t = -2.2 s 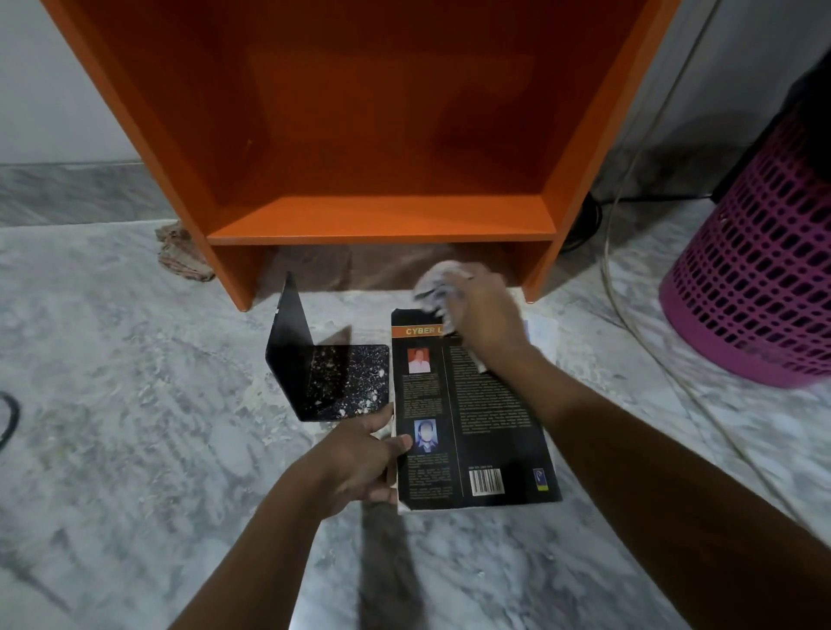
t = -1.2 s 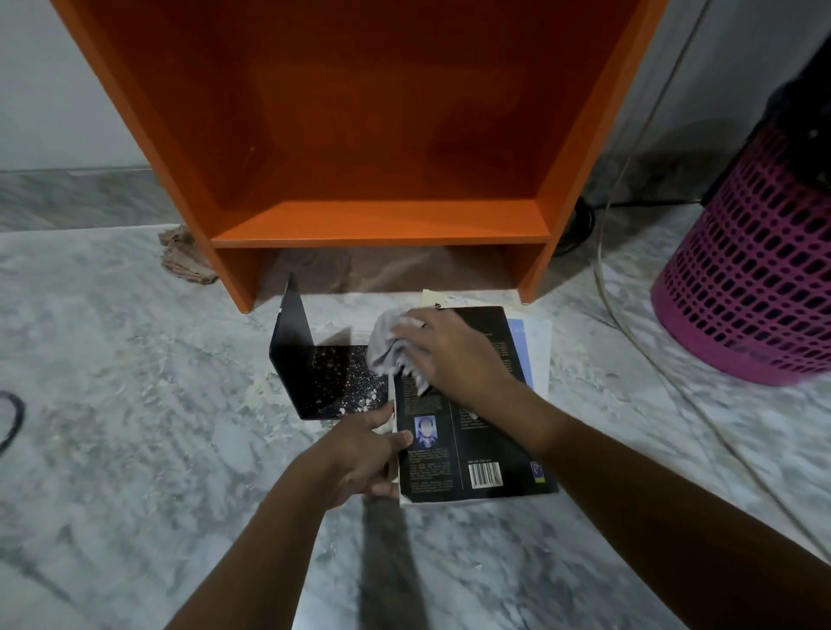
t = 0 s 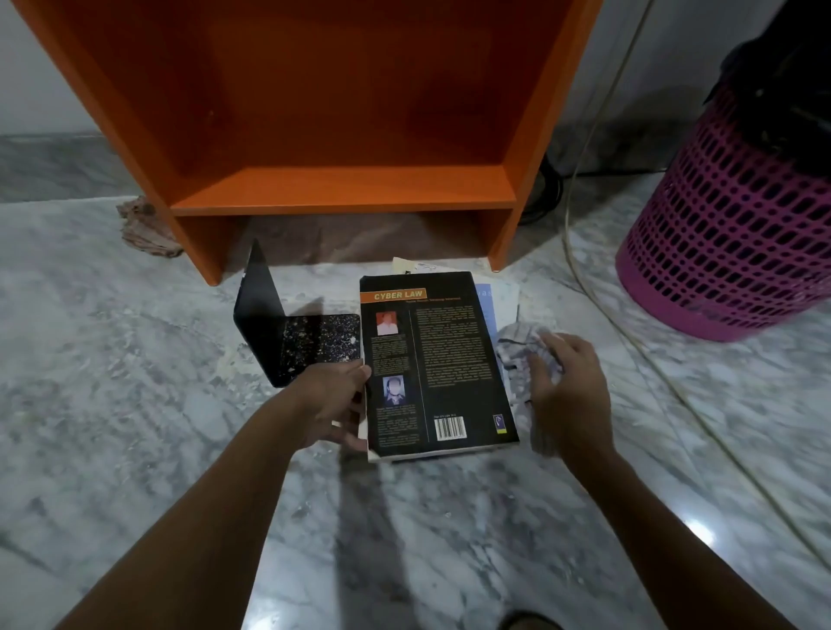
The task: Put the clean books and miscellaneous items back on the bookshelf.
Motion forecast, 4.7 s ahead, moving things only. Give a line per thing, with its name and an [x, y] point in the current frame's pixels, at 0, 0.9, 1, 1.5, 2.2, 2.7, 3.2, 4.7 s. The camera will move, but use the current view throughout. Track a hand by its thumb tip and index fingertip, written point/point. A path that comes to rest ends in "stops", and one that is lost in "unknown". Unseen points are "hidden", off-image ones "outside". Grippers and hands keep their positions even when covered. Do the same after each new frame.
checkered cleaning cloth: [523, 353] [396, 284] [455, 262] [452, 310] [532, 287] [539, 329] [370, 322] [477, 348]
black Cyber Law book: [432, 364] [434, 366] [434, 363] [423, 366] [418, 329] [440, 376] [426, 380] [431, 352]
left hand: [368, 368]/[387, 377] [370, 368]/[386, 380] [370, 368]/[384, 383] [375, 333]/[361, 348] [494, 318]/[490, 301] [439, 319]/[436, 317] [354, 383]/[349, 398] [367, 382]/[371, 388]
right hand: [534, 358]/[540, 330] [398, 286]/[397, 271] [467, 253]/[466, 242] [461, 312]/[466, 286] [546, 258]/[540, 246] [541, 305]/[550, 284] [388, 322]/[373, 297] [497, 354]/[495, 328]

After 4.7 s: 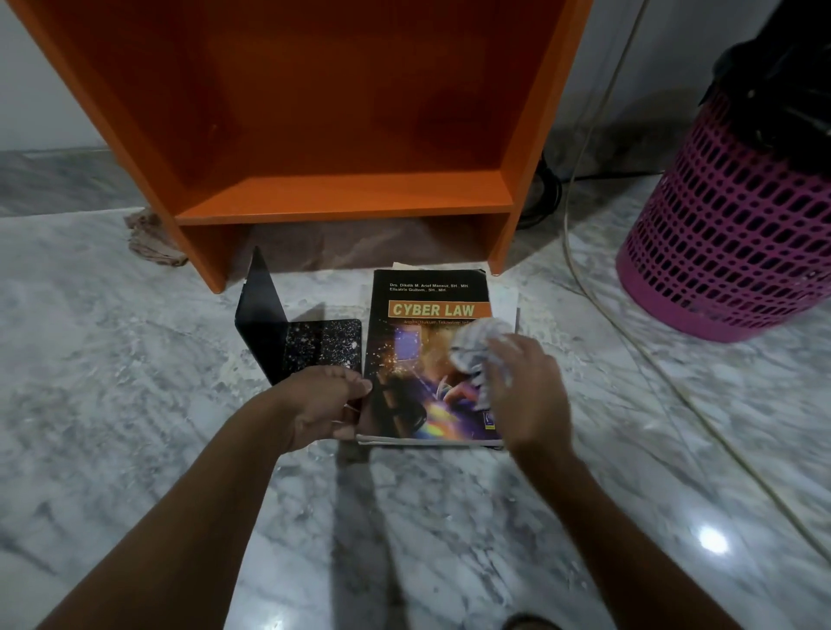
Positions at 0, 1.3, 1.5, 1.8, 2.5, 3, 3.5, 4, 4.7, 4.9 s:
checkered cleaning cloth: [475, 351] [494, 306] [496, 260] [479, 54] outside outside outside outside [432, 356] [375, 397]
black Cyber Law book: [430, 355] [443, 332] [429, 284] outside hidden outside outside outside hidden hidden
blue and green Kolam Hias book: [493, 395] [493, 395] [493, 395] [493, 395] [493, 395] [493, 395] [493, 395] [493, 395] [428, 360] [435, 356]
left hand: [367, 386]/[371, 392] [419, 330]/[423, 329] [410, 276]/[413, 281] [329, 46]/[340, 57] outside outside outside outside [380, 390]/[379, 396] [380, 397]/[375, 396]
right hand: [495, 356]/[494, 330] [504, 300]/[502, 277] [503, 246]/[501, 219] [481, 36]/outside outside outside outside outside [441, 365]/[440, 332] [396, 422]/[380, 394]

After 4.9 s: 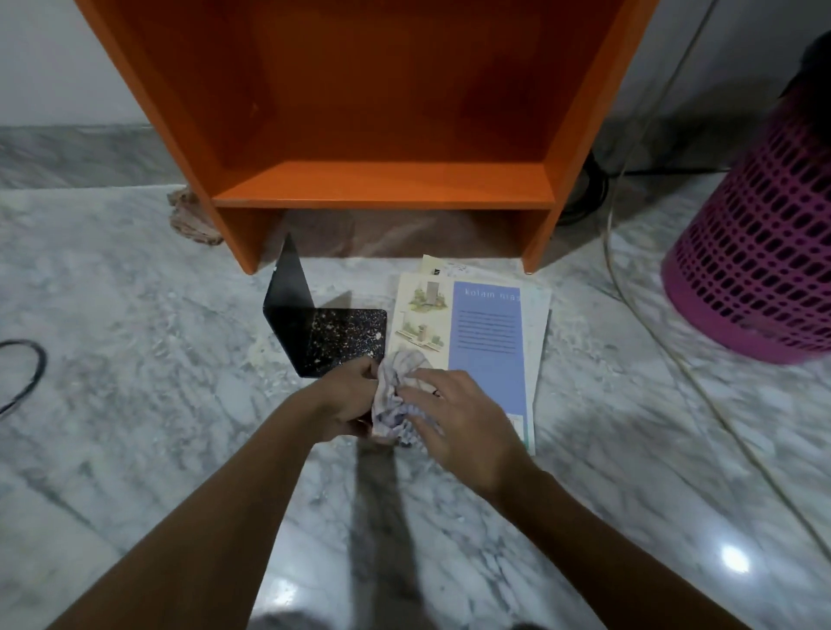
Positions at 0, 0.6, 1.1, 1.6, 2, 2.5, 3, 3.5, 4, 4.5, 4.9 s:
checkered cleaning cloth: [396, 394] [386, 328] [418, 305] [399, 386] [511, 335] [526, 325] [563, 335] [390, 424] [408, 315] [402, 330] [504, 310]
blue and green Kolam Hias book: [460, 357] [459, 360] [459, 362] [460, 355] [459, 359] [434, 286] [440, 368] [446, 368] [441, 380] stops
left hand: [400, 393]/[396, 390] [404, 383]/[392, 390] [404, 384]/[393, 390] [394, 389]/[412, 393] [402, 376]/[400, 387] [436, 261]/[426, 281] [519, 403]/[501, 416] [377, 361]/[368, 379] [377, 355]/[380, 372] [367, 345]/[383, 365] [384, 366]/[389, 375]
right hand: [415, 420]/[401, 391] [400, 328]/[384, 308] [429, 307]/[417, 285] [417, 402]/[403, 383] [527, 337]/[536, 313] [536, 312]/[547, 297] [570, 303]/[586, 288] [416, 434]/[396, 416] [425, 314]/[410, 295] [419, 333]/[408, 320] [520, 305]/[520, 287]

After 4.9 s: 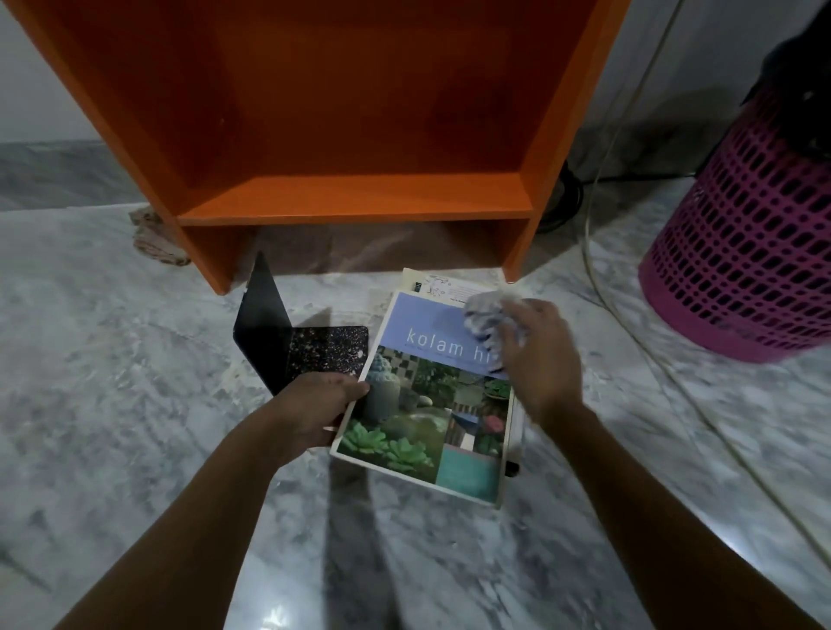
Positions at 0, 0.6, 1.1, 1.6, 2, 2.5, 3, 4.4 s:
checkered cleaning cloth: [488, 322] [505, 330] [499, 44] outside outside outside outside [397, 406]
blue and green Kolam Hias book: [430, 394] [443, 383] [356, 48] hidden outside outside outside hidden
left hand: [367, 387]/[373, 397] [425, 350]/[425, 336] outside unknown
right hand: [505, 316]/[504, 298] [515, 330]/[519, 304] [504, 6]/outside unknown

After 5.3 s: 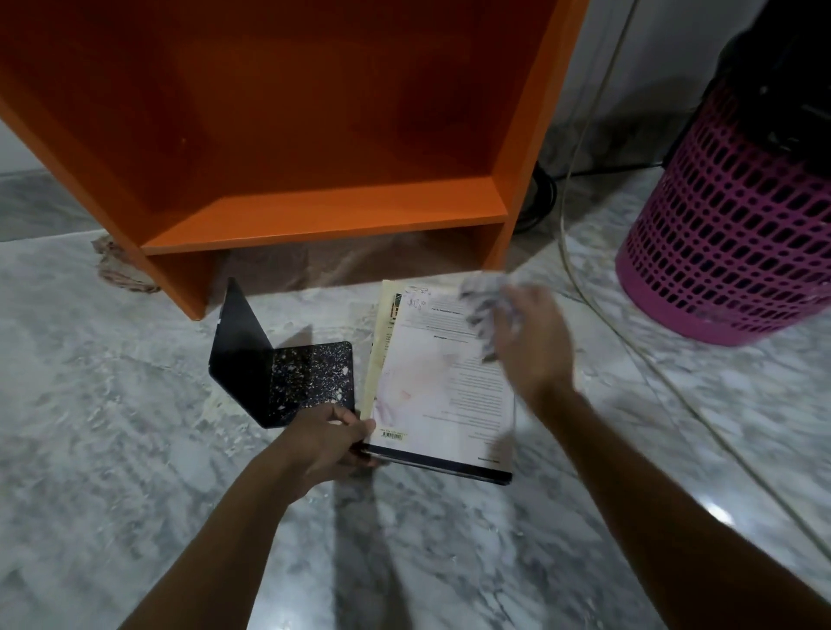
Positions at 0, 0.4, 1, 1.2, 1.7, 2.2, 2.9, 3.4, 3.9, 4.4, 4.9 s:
checkered cleaning cloth: [486, 309] [521, 358] [496, 369] [521, 347] [523, 367] [372, 432] [367, 341] [413, 284] [448, 326] [472, 328] [497, 229]
white book with veiled face cover: [445, 383] [446, 382] [413, 366] [435, 293] [421, 370] [428, 367] [419, 382] [419, 380] [411, 381] [441, 383] [418, 258]
left hand: [373, 424]/[356, 427] [374, 427]/[371, 434] [387, 347]/[379, 367] [432, 310]/[409, 314] [469, 431]/[459, 412] [329, 392]/[340, 410] [329, 396]/[335, 403] [337, 391]/[348, 409] [347, 362]/[351, 378] [437, 364]/[431, 367] [400, 238]/[398, 244]
right hand: [498, 306]/[494, 288] [528, 362]/[538, 343] [500, 346]/[513, 329] [530, 305]/[538, 291] [523, 330]/[532, 319] [399, 441]/[383, 419] [382, 337]/[366, 325] [428, 281]/[421, 270] [460, 337]/[469, 314] [484, 337]/[486, 312] [503, 218]/[504, 176]

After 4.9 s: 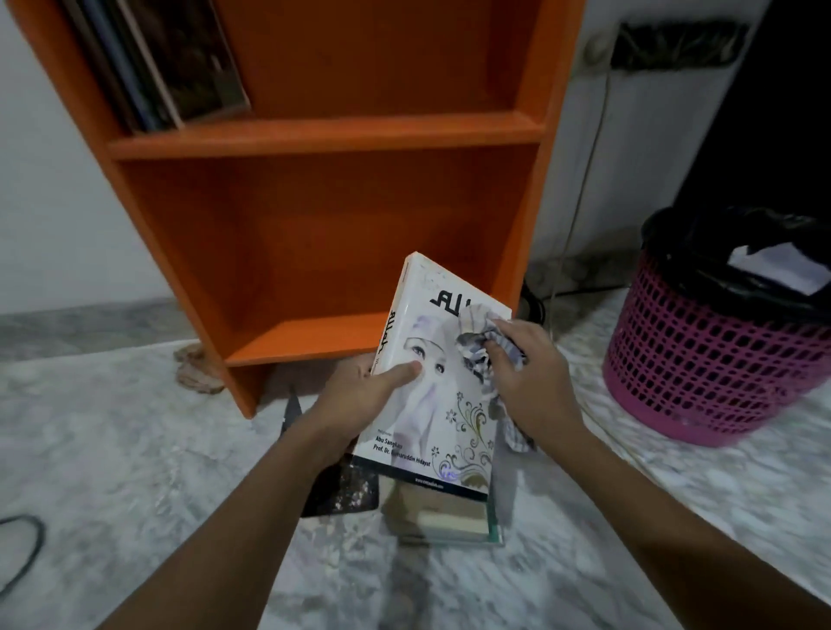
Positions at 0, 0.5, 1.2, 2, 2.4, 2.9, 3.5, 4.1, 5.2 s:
checkered cleaning cloth: [487, 353] [397, 40] outside [327, 22] [406, 195] [467, 431] [423, 407] [443, 375] [455, 434]
white book with veiled face cover: [432, 379] outside outside outside outside hidden hidden hidden hidden
cream paperback book: [441, 509] [441, 509] [441, 509] [441, 509] [441, 509] [441, 509] [424, 447] [425, 445] [425, 452]
left hand: [421, 363]/[419, 364] outside [187, 28]/outside [198, 23]/outside [316, 145]/[320, 155] [416, 480]/[405, 476] [385, 500]/[393, 486] [386, 501]/[395, 488] [400, 480]/[395, 499]
right hand: [490, 346]/[489, 318] outside outside outside [391, 148]/[399, 117] [459, 406]/[466, 396] [435, 405]/[426, 395] [449, 363]/[448, 354] [466, 437]/[463, 418]

